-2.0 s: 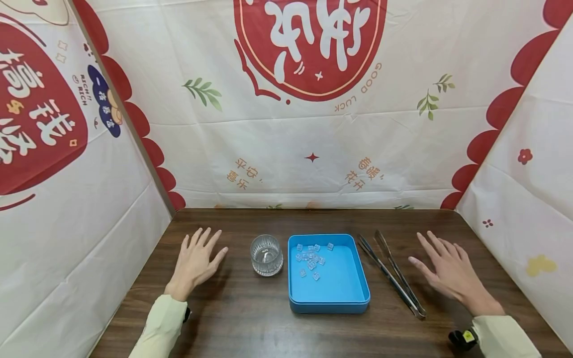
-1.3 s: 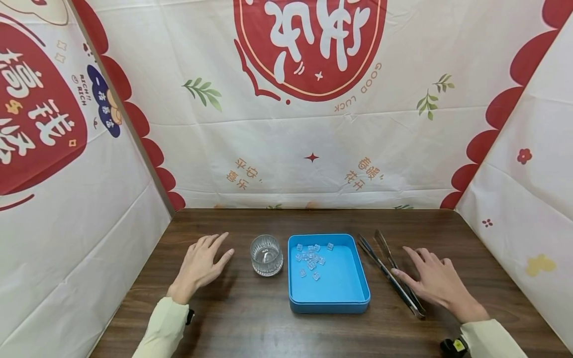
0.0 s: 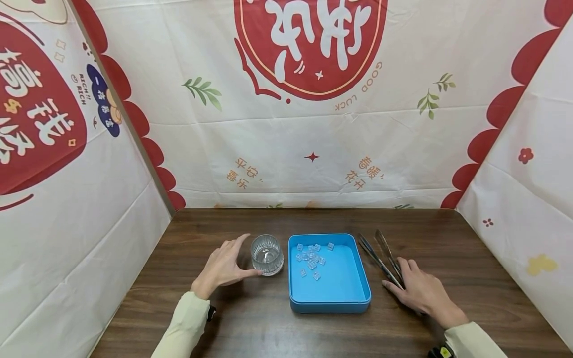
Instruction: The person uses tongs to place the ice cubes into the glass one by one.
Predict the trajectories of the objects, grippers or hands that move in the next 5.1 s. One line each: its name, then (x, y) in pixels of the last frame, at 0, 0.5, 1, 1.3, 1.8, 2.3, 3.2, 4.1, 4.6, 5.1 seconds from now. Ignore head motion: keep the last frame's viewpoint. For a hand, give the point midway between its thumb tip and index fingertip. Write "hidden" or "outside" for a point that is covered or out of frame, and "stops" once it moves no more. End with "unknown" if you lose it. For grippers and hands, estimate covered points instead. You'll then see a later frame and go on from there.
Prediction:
metal tongs: (395, 274) (395, 274) (398, 271) (399, 270) (399, 270) (401, 268) (406, 263) (404, 262) (397, 261) (392, 261)
left hand: (264, 253) (268, 253) (271, 255) (273, 255) (274, 254) (275, 254) (278, 252) (276, 258) stops
right hand: (399, 270) (400, 269) (406, 267) (409, 265) (401, 260) (401, 259) (409, 255) (403, 254) (393, 252) (386, 254)

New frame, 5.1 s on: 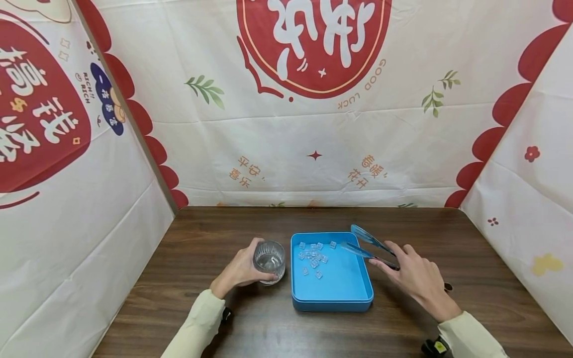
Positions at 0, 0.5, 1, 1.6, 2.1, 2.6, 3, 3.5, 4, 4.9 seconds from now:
metal tongs: (395, 261) (390, 259) (382, 258) (372, 257) (365, 258) (361, 261) (358, 262) stops
right hand: (388, 253) (384, 252) (375, 252) (365, 256) (359, 257) (354, 260) (352, 263) stops

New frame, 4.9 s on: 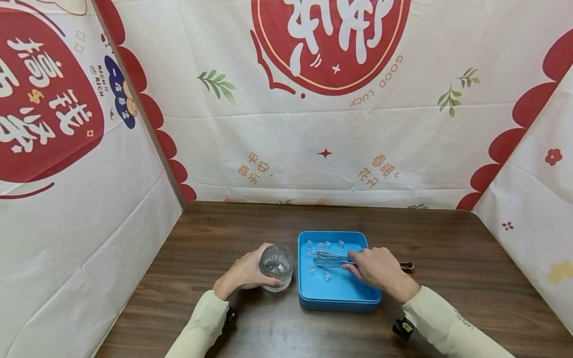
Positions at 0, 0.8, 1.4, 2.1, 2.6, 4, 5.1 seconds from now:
metal tongs: (363, 263) (364, 263) (367, 261) (367, 258) (367, 256) (357, 250) (337, 253)
clear ice cube: (322, 259) (322, 257) (323, 253) (322, 248) (322, 245) (306, 239) (287, 246)
right hand: (358, 265) (359, 265) (363, 264) (363, 263) (363, 260) (351, 254) (333, 260)

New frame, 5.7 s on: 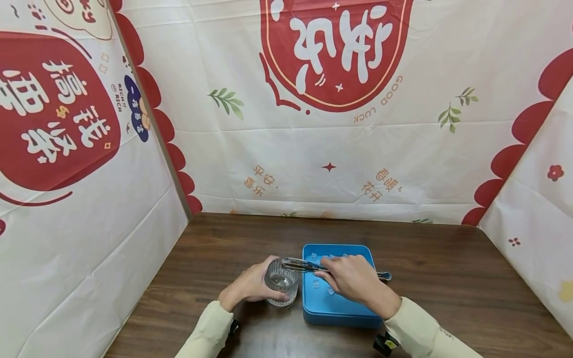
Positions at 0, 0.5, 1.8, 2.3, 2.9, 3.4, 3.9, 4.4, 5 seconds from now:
metal tongs: (336, 270) (335, 270) (345, 267) (360, 261) (368, 268) (379, 274) stops
right hand: (330, 274) (330, 275) (336, 269) (351, 260) (363, 268) (372, 275) stops

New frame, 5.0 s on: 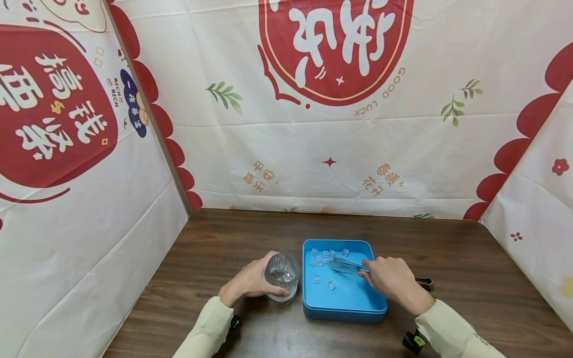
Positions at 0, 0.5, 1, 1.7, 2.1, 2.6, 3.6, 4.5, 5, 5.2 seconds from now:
metal tongs: (380, 272) (381, 273) (379, 272) (377, 265) (376, 263) (368, 261) (347, 263) (340, 267) stops
clear ice cube: (335, 264) (336, 263) (333, 258) (330, 248) (329, 244) (318, 243) (295, 248) (288, 254) (287, 255) (284, 275)
right hand: (373, 273) (373, 274) (372, 271) (371, 267) (369, 264) (361, 263) (340, 266) (333, 269) stops

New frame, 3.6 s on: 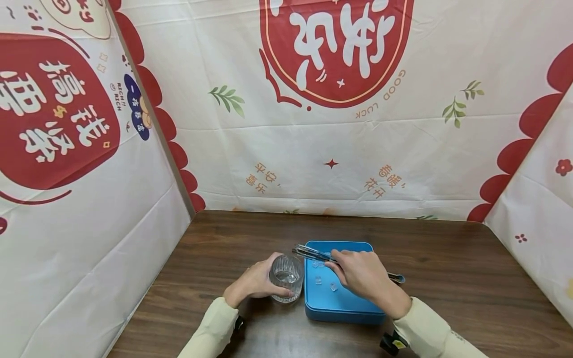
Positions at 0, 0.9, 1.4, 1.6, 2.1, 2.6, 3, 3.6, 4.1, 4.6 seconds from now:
metal tongs: (348, 265) (342, 268) (340, 268) (340, 270) (342, 268) (345, 269) (356, 268) (365, 269) (363, 273) (362, 277)
clear ice cube: (297, 250) (290, 255) (289, 257) (286, 276) hidden hidden hidden hidden hidden hidden
right hand: (342, 268) (334, 271) (333, 272) (333, 272) (333, 268) (334, 264) (345, 263) (354, 264) (352, 270) (351, 276)

